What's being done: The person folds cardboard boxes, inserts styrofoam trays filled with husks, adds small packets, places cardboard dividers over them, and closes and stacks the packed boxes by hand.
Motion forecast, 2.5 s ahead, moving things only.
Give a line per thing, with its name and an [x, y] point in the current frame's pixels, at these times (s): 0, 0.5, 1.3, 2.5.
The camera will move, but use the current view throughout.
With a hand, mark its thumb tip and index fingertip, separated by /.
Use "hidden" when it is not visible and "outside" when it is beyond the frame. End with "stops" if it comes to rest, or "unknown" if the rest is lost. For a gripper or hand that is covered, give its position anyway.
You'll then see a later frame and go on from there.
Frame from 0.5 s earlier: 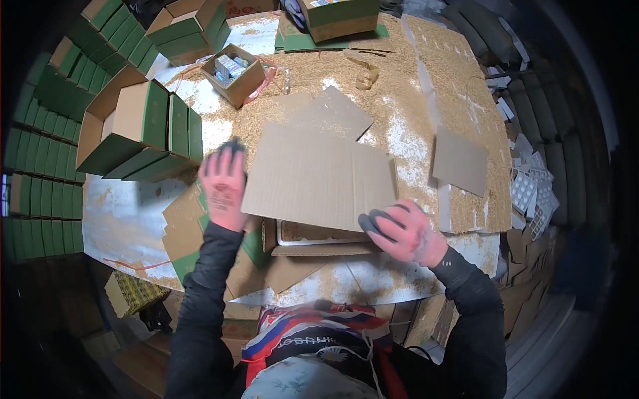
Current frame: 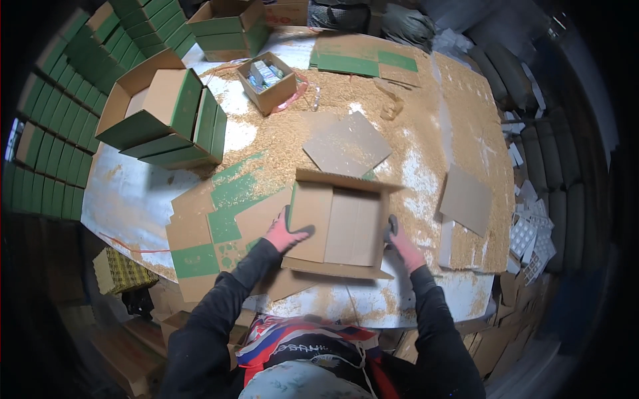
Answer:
open green and brown cardboard box: [337, 225] [188, 97] [133, 91] [133, 91]
plain cardboard divider sheet: [349, 226] [126, 87] hidden [112, 86]
green and brown foldable box blank: [268, 229] [268, 229] [304, 237] [335, 229]
left hand: [298, 227]/[288, 205] [116, 120]/[90, 116] [267, 265]/[257, 268] [285, 166]/[284, 147]
right hand: [385, 233]/[393, 215] [259, 117]/[256, 94] [331, 260]/[340, 243] [374, 286]/[368, 275]

